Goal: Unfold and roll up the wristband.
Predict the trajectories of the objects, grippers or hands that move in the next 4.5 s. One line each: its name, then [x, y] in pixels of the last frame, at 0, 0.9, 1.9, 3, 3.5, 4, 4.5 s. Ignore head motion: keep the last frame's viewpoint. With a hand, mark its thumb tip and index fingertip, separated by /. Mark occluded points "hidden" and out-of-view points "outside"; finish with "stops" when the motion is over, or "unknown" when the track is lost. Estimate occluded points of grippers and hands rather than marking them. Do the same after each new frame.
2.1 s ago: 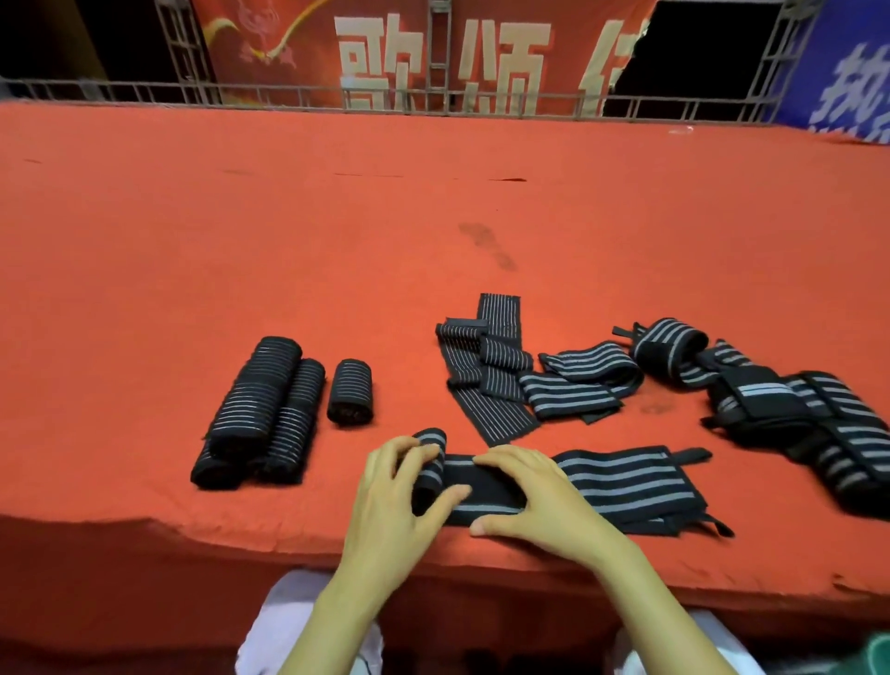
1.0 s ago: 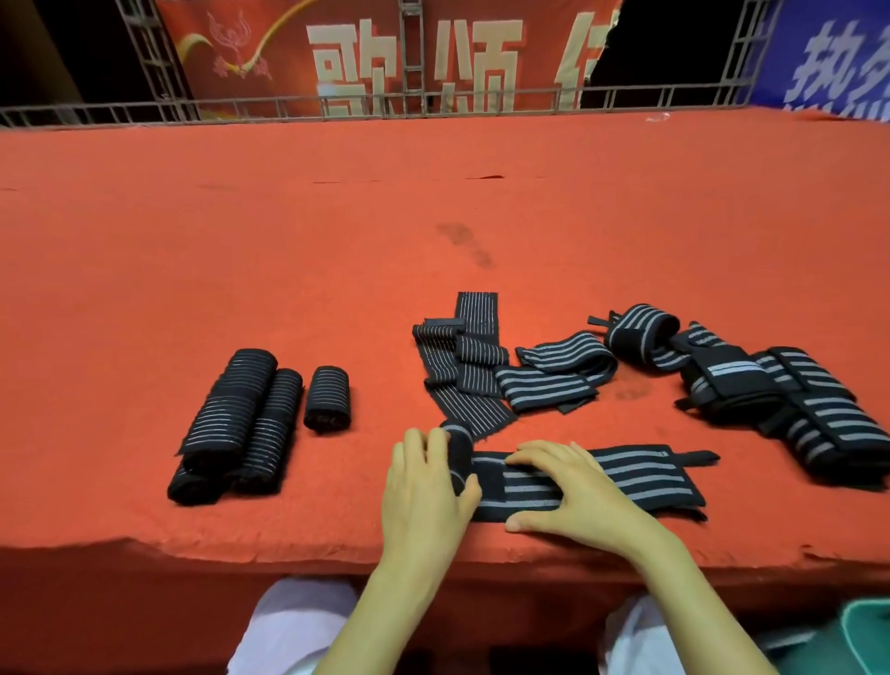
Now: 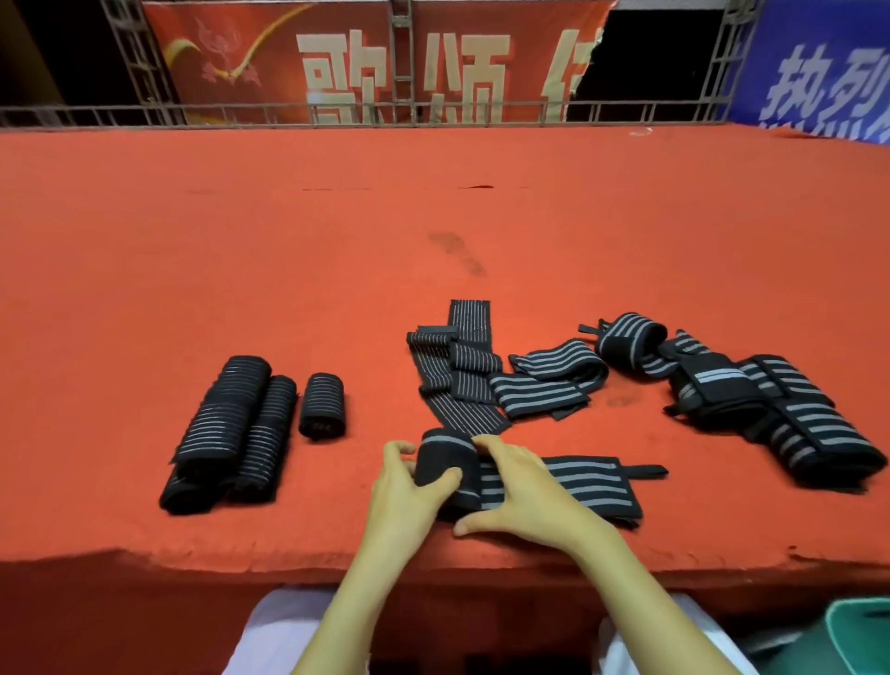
black wrist wrap with wide grey stripes: [494, 480] [452, 476] [404, 450] [482, 456] [483, 456] [677, 434] [735, 431]
left hand: [463, 467]/[421, 447] [439, 476]/[436, 453] [423, 479]/[397, 438] [483, 498]/[467, 423] [488, 494]/[468, 426] [686, 447]/[672, 424] [748, 435]/[737, 429]
right hand: [451, 531]/[464, 437] [454, 533]/[463, 435] [422, 513]/[428, 446] [498, 491]/[497, 393] [496, 491]/[493, 424] [702, 430]/[702, 401] [770, 416]/[766, 407]

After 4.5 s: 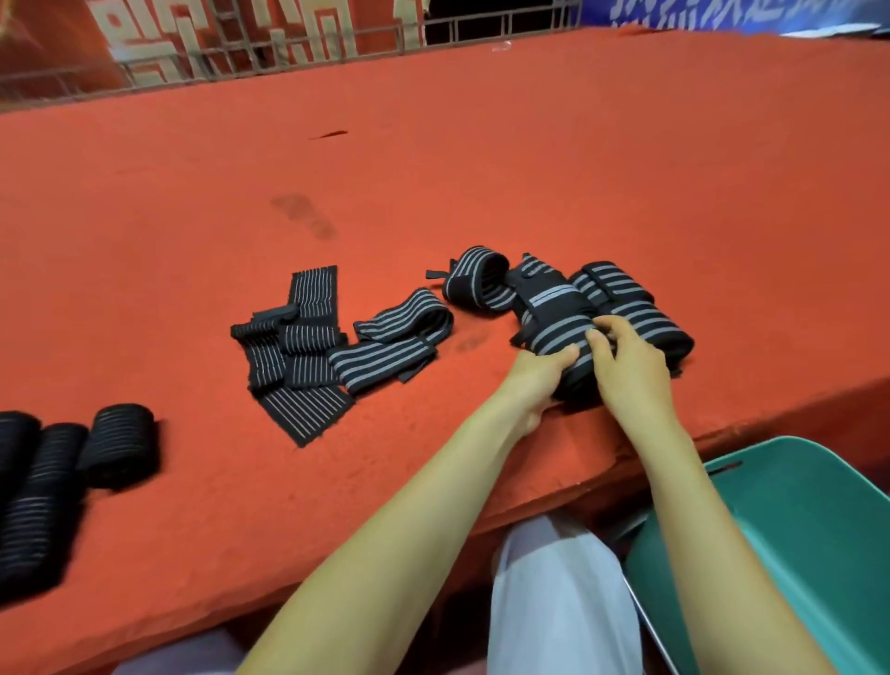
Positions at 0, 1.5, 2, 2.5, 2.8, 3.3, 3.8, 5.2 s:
black wristband with thin stripes: [311, 335] [311, 335] [307, 335] [301, 328] [307, 326] [288, 309] [300, 386] [343, 418]
left hand: [578, 352]/[574, 347] [327, 404]/[309, 380] [281, 402]/[273, 378] [280, 398]/[276, 376] [288, 398]/[284, 374] [260, 385]/[260, 370] [272, 408]/[271, 364] [307, 389]/[290, 384]
right hand: [593, 329]/[593, 320] [360, 393]/[349, 355] [320, 336]/[324, 334] [315, 348]/[324, 310] [310, 322]/[318, 308] [309, 316]/[302, 314] [314, 365]/[306, 368] [340, 366]/[353, 371]

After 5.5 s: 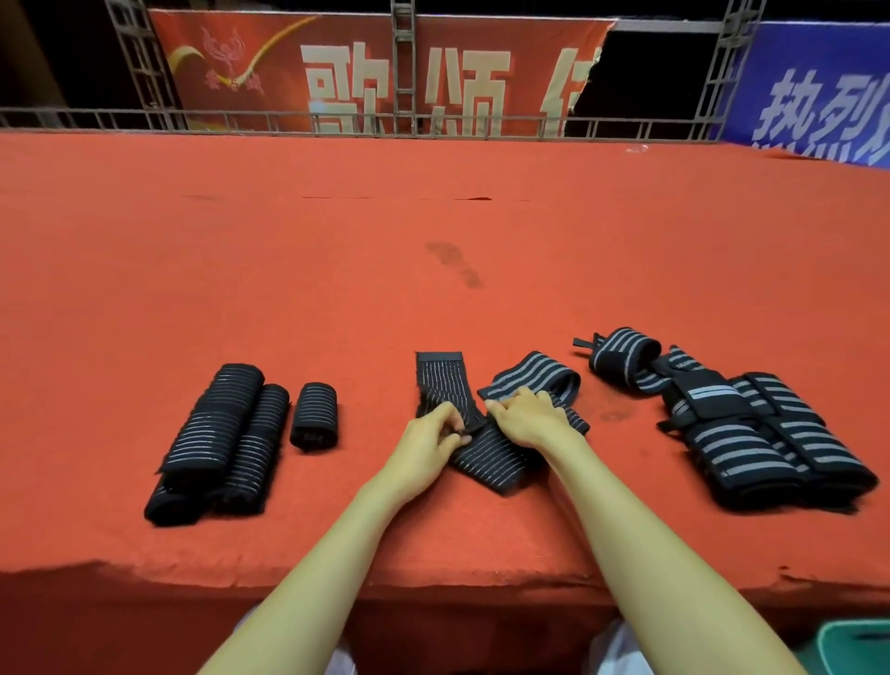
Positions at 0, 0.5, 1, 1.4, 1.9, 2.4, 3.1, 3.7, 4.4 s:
black wristband with thin stripes: [492, 454] [492, 454] [495, 453] [505, 466] [479, 475] [485, 479] [467, 472] [472, 451] [491, 516]
left hand: [457, 435]/[457, 434] [462, 430]/[462, 425] [454, 432]/[449, 430] [478, 437]/[477, 436] [391, 426]/[402, 408] [374, 444]/[376, 417] [361, 454]/[372, 436] [323, 421]/[328, 413] [320, 511]/[343, 495]
right hand: [488, 399]/[495, 404] [456, 407]/[475, 426] [500, 406]/[502, 402] [505, 426]/[500, 422] [509, 446]/[524, 447] [559, 459]/[566, 424] [554, 460]/[564, 438] [615, 420]/[610, 412] [641, 516]/[635, 517]

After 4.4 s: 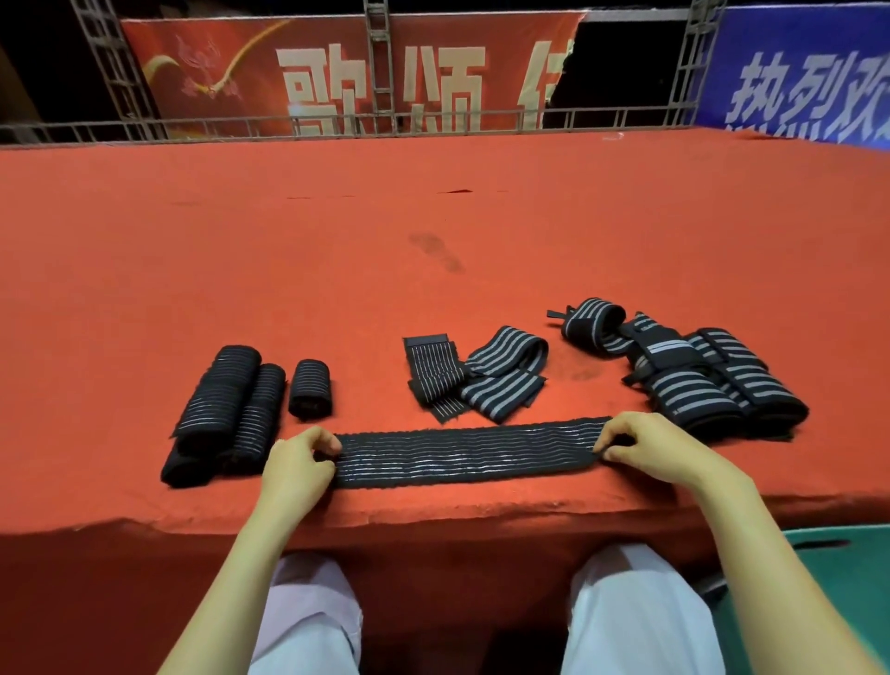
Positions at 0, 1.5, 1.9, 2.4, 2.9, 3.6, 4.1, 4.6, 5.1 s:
black wristband with thin stripes: [437, 373] [440, 385] [408, 399] [408, 398] [403, 365] [414, 343] [457, 409] [464, 452] [467, 455]
left hand: [319, 470]/[339, 453] [433, 415]/[431, 416] [412, 373]/[401, 380] [388, 365]/[414, 375] [376, 337]/[392, 319] [315, 362]/[316, 359] [327, 427]/[316, 414] [330, 455]/[319, 439] [334, 457]/[326, 446]
right hand: [604, 455]/[597, 455] [446, 366]/[451, 367] [429, 408]/[403, 407] [419, 397]/[396, 379] [403, 378]/[390, 327] [524, 319]/[525, 311] [583, 374]/[589, 368] [594, 425]/[614, 407] [486, 435]/[487, 423]

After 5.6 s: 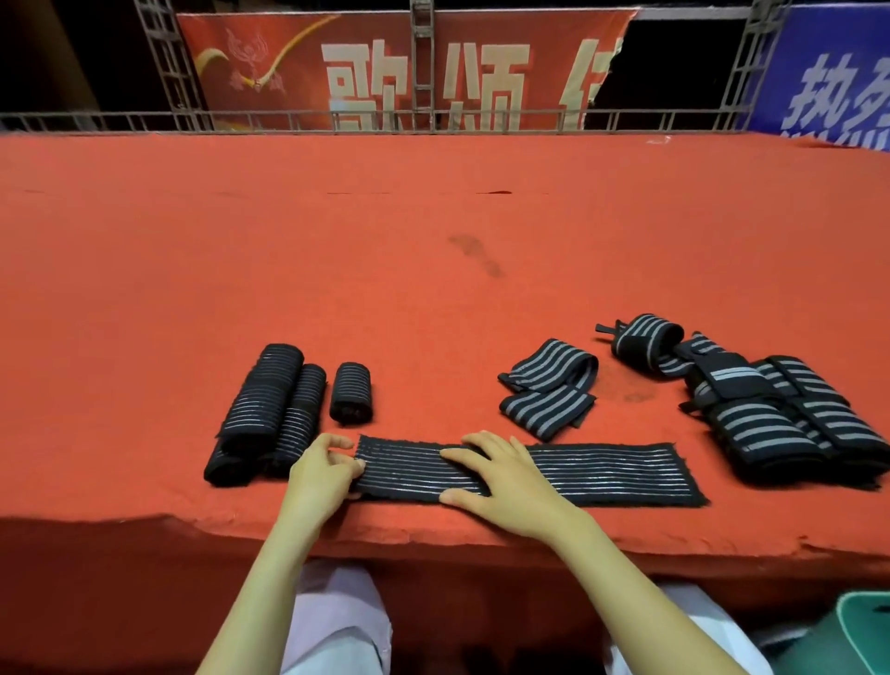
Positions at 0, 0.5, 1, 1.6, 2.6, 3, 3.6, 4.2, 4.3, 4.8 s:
black wristband with thin stripes: hidden hidden hidden hidden [434, 453] [461, 449] [434, 454] [410, 457] [414, 459] [425, 459]
black wristband with thin stripes: [521, 473] [527, 475] [529, 475] [538, 475] [559, 471] [573, 471] [547, 472] [515, 474] stops
left hand: [359, 467]/[355, 451] [363, 471]/[352, 470] [392, 473]/[385, 463] [396, 474]/[401, 455] [436, 476]/[428, 456] [459, 463]/[473, 465] [430, 464]/[418, 448] [425, 453]/[423, 455] [417, 454]/[427, 452] [433, 475]/[418, 449]
right hand: [441, 494]/[441, 449] [423, 491]/[412, 454] [407, 497]/[394, 463] [437, 497]/[436, 465] [474, 501]/[475, 464] [486, 502]/[481, 461] [448, 498]/[455, 466] [433, 503]/[438, 467] [437, 504]/[446, 469] [452, 503]/[463, 473]

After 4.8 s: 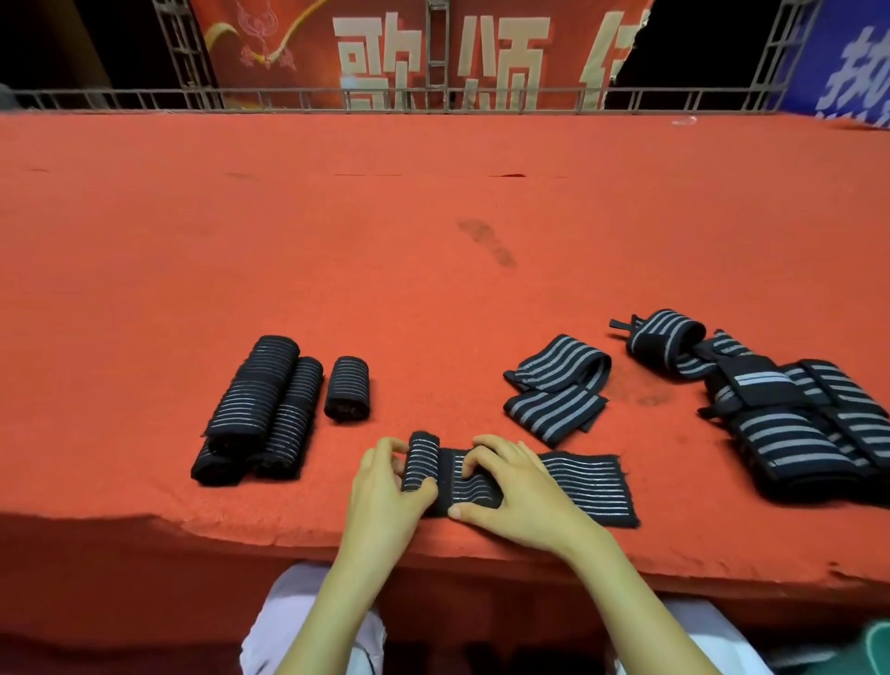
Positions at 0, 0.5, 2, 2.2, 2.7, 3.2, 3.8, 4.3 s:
black wristband with thin stripes: [421, 466] [466, 469] [419, 471] [422, 470] [438, 465] [483, 471] [491, 464] [538, 475]
black wristband with thin stripes: [515, 484] [521, 487] [454, 480] [456, 479] [467, 478] [500, 479] [502, 475] [538, 475]
left hand: [431, 480]/[416, 452] [476, 460]/[487, 464] [428, 466]/[442, 459] [423, 479]/[431, 452] [450, 482]/[432, 448] [484, 463]/[500, 451] [508, 475]/[484, 442] [531, 458]/[539, 429]
right hand: [450, 511]/[463, 478] [478, 517]/[486, 478] [443, 514]/[445, 465] [447, 513]/[449, 466] [466, 514]/[467, 463] [496, 515]/[496, 460] [521, 485]/[519, 469] [546, 450]/[553, 450]

